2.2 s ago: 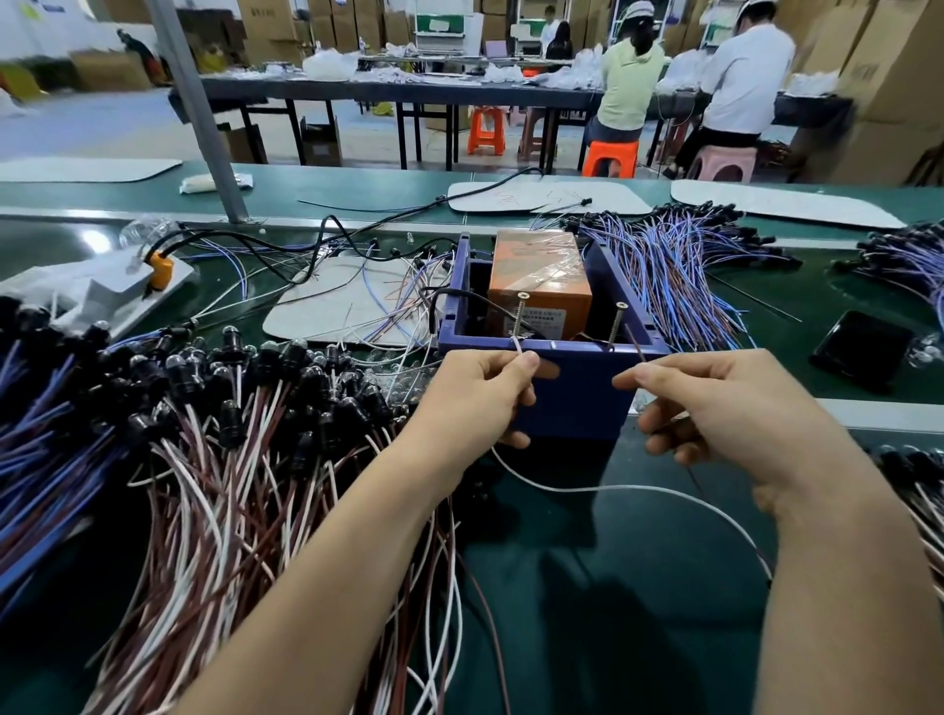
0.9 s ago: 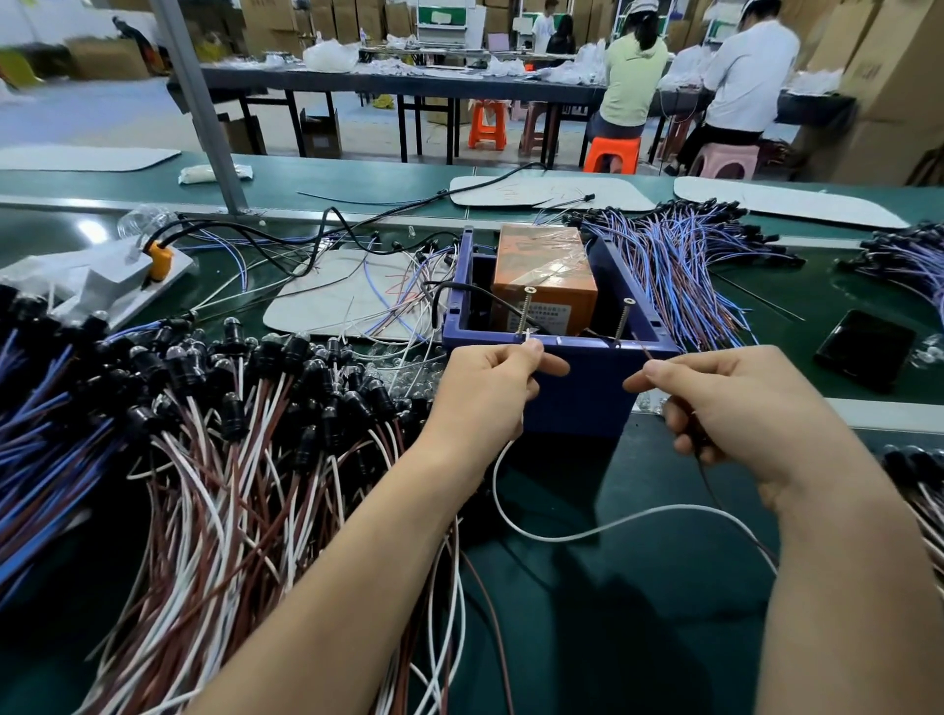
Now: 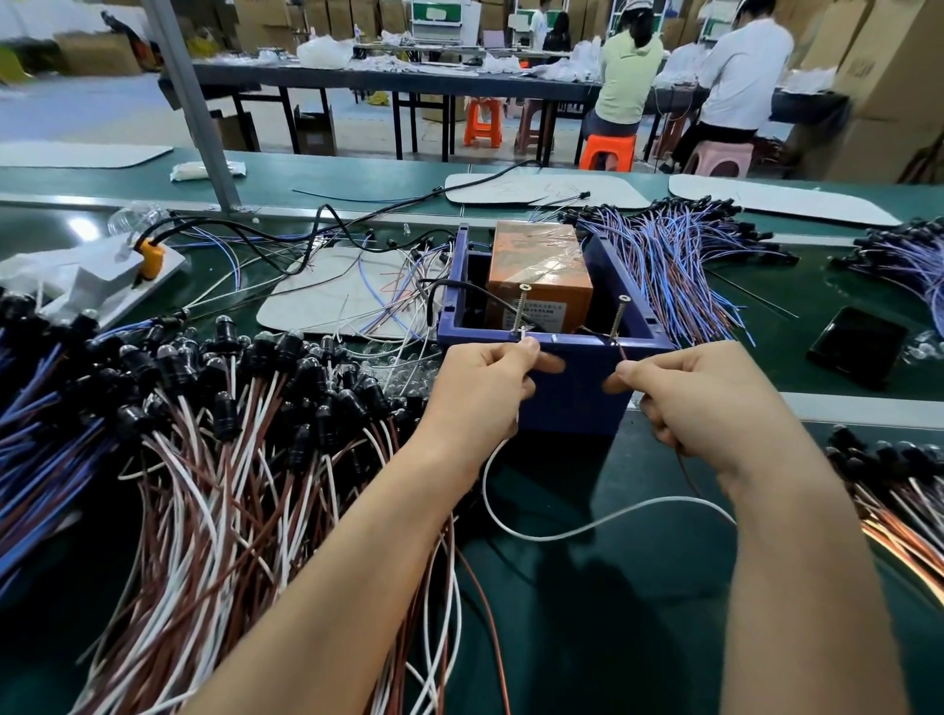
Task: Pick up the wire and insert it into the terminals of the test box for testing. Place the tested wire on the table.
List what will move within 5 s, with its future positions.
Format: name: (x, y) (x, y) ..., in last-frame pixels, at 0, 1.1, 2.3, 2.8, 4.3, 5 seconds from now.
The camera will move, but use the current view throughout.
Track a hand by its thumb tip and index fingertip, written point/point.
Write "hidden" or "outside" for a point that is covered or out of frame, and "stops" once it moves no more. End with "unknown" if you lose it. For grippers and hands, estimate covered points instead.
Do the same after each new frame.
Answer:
white and brown wire with black socket: (686, 500) (702, 507) outside outside hidden hidden
white and brown wire with black socket: hidden hidden hidden hidden (583, 662) (762, 454)
left hand: (528, 335)/(564, 370) (586, 372)/(596, 428) (761, 641)/(759, 608) outside outside (561, 571)/(582, 599)
right hand: (609, 363)/(601, 394) (635, 365)/(618, 385) (894, 540)/(856, 522) (877, 543)/(856, 534) (466, 534)/(481, 520) (890, 363)/(934, 368)

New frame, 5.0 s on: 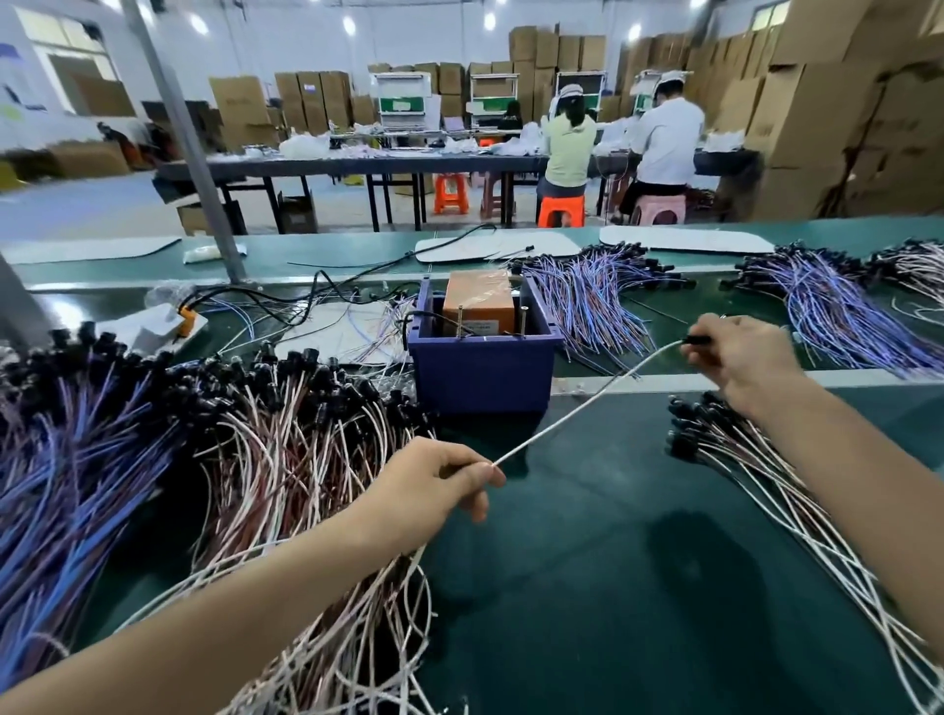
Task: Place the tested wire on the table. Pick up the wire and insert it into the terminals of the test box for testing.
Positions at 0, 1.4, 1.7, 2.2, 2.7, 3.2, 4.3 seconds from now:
white and brown wire with black socket: (605, 388) (578, 444) (606, 456) (669, 382) (646, 422) (684, 452) (688, 434)
left hand: (486, 463)/(502, 481) (444, 332)/(466, 327) (463, 333)/(490, 327) (472, 347)/(481, 334) (495, 368)/(502, 363) (690, 414)/(660, 370) (649, 426)/(647, 404)
right hand: (687, 331)/(703, 329) (609, 404)/(607, 400) (638, 368)/(636, 363) (761, 270)/(745, 264) (708, 354)/(695, 354) (717, 410)/(703, 400) (749, 410)/(692, 389)

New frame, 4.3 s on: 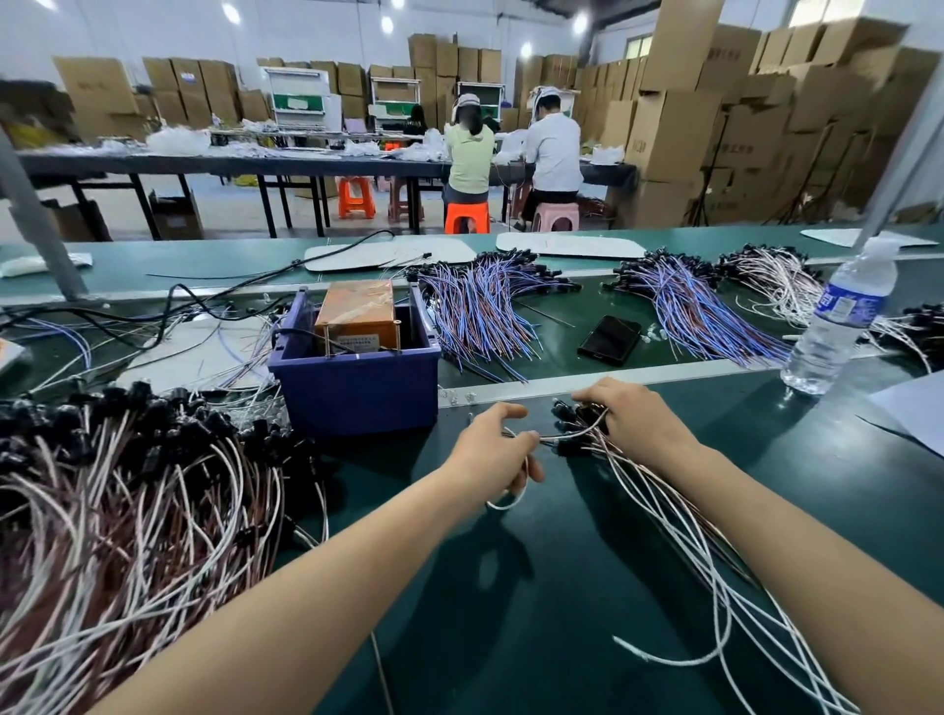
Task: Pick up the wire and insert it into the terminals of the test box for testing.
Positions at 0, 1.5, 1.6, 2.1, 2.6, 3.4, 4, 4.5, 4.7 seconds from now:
white and brown wire with black socket: (568, 436) (386, 495) (376, 496) (394, 440) (468, 396) (436, 395) (435, 403) stops
left hand: (529, 433)/(528, 410) (383, 408)/(400, 416) (384, 409)/(398, 415) (344, 395)/(359, 393) (350, 360)/(359, 361) (329, 364)/(338, 374) stops
right hand: (619, 408)/(572, 392) (376, 485)/(361, 485) (382, 410)/(394, 429) (400, 361)/(390, 376) (445, 349)/(434, 366) (413, 347)/(400, 361) (409, 359)/(400, 380) stops

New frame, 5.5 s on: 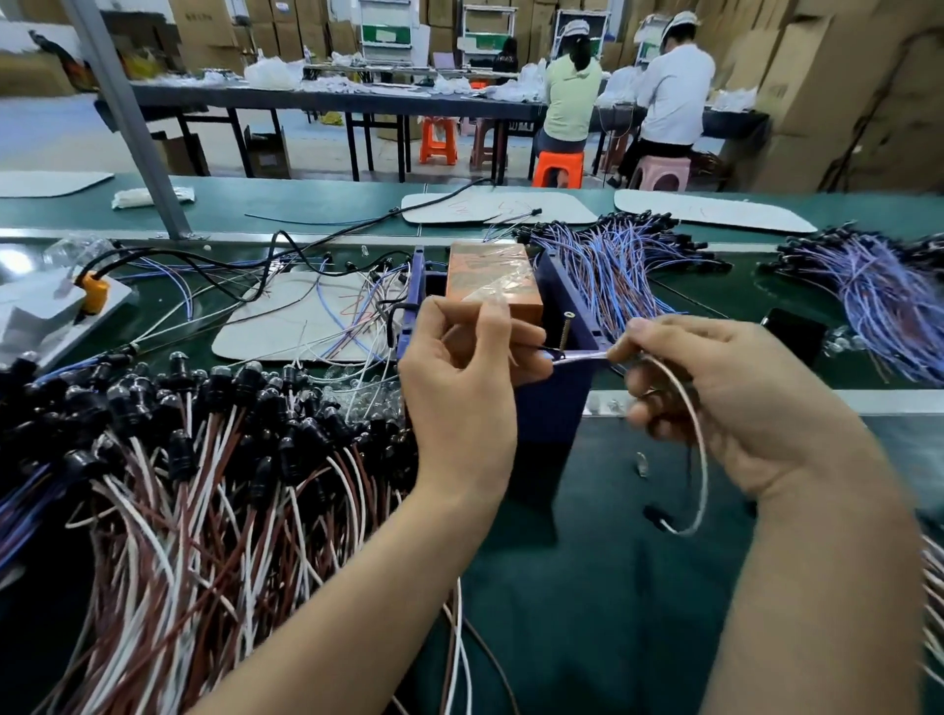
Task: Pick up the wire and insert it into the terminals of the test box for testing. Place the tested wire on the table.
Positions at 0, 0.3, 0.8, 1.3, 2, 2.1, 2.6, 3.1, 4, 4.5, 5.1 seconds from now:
white and brown wire with black socket: (693, 420) (889, 334) outside (943, 674) hidden hidden hidden hidden hidden hidden hidden
white and brown wire with black socket: hidden hidden hidden hidden (467, 576) (475, 589) (690, 399) (614, 378) (542, 540) (541, 553) (563, 531)
left hand: (491, 293)/(501, 316) (700, 396)/(645, 296) (801, 547)/(803, 538) (771, 521)/(817, 481) (479, 495)/(486, 465) (499, 467)/(505, 429) (378, 319)/(376, 315) (725, 391)/(721, 173) (395, 158)/(463, 213) (439, 318)/(463, 332) (449, 339)/(453, 367)
right hand: (621, 321)/(613, 359) (868, 109)/(856, 132) outside outside (480, 537)/(479, 531) (469, 517)/(462, 518) (682, 391)/(647, 370) (644, 283)/(632, 277) (560, 362)/(533, 359) (592, 367)/(578, 370) (573, 374)/(562, 382)

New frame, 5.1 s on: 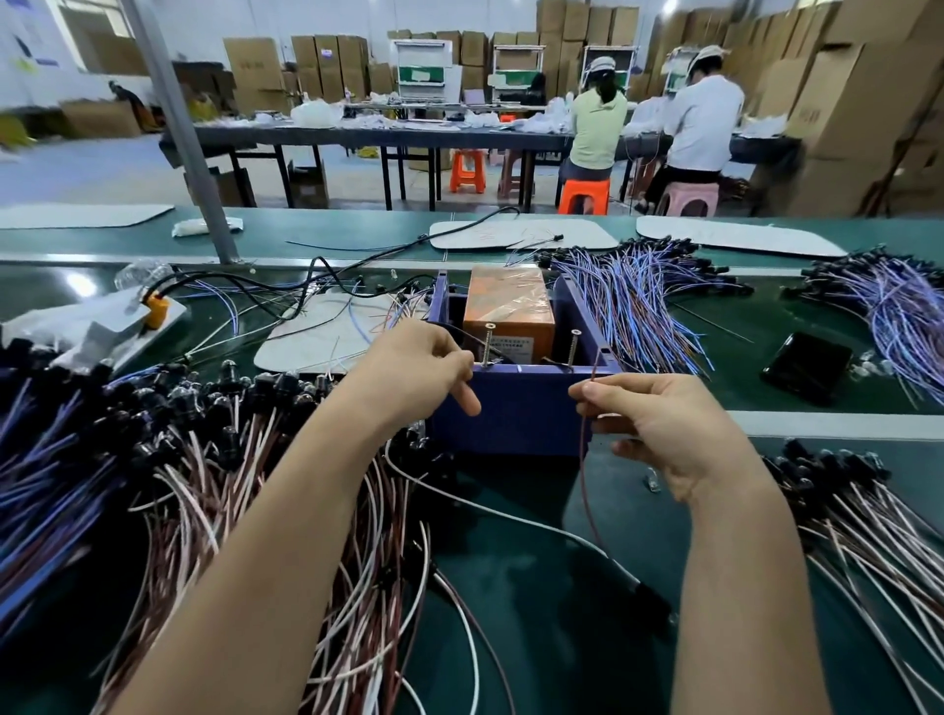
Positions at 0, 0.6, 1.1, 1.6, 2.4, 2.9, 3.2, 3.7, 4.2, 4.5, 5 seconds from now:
white and brown wire with black socket: (568, 535) (565, 536) (565, 539) (564, 545) (582, 551) (564, 544) (566, 544) (626, 451) (577, 509) (628, 533) outside
left hand: (466, 353)/(468, 378) (467, 357)/(469, 378) (464, 360)/(469, 379) (466, 361)/(471, 380) (463, 360)/(463, 380) (464, 363)/(462, 381) (465, 361)/(463, 381) (599, 399)/(557, 452) (599, 428)/(595, 435) (609, 546)/(594, 534) outside
right hand: (580, 387)/(569, 393) (570, 396)/(560, 406) (582, 401)/(569, 411) (576, 400)/(564, 407) (571, 403)/(563, 413) (571, 401)/(570, 390) (572, 404)/(567, 393) (634, 332)/(618, 339) (713, 395)/(680, 403) (631, 521)/(635, 533) (844, 465)/(845, 444)

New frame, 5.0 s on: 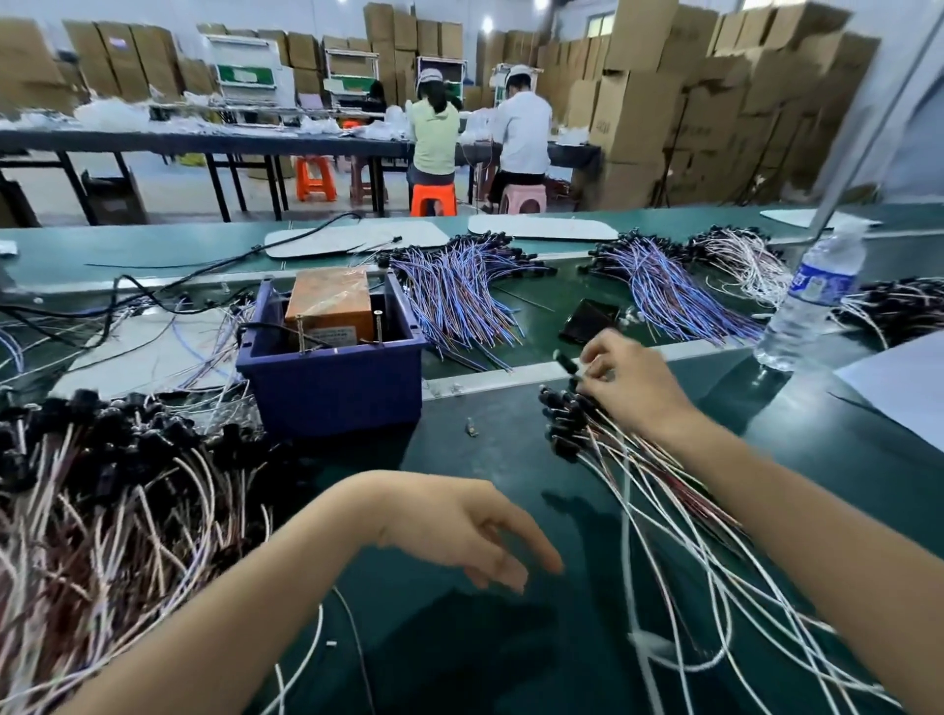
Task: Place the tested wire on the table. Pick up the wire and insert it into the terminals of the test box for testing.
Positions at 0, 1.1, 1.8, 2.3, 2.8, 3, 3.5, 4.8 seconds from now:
white and brown wire with black socket: hidden (342, 592) (385, 384) (353, 362) (338, 306) (345, 344) (375, 294) (431, 483)
left hand: (523, 574)/(561, 564) (316, 541)/(313, 515) (362, 428)/(384, 366) (66, 262)/(133, 228) (246, 307)/(268, 287) (246, 333)/(269, 320) (282, 368)/(294, 386) (292, 366)/(289, 399)
right hand: (583, 382)/(579, 367) (331, 544)/(340, 533) (443, 289)/(443, 274) (471, 391)/(459, 413) (394, 348)/(412, 379) (389, 320)/(375, 319) (359, 315)/(344, 365) (396, 323)/(375, 332)

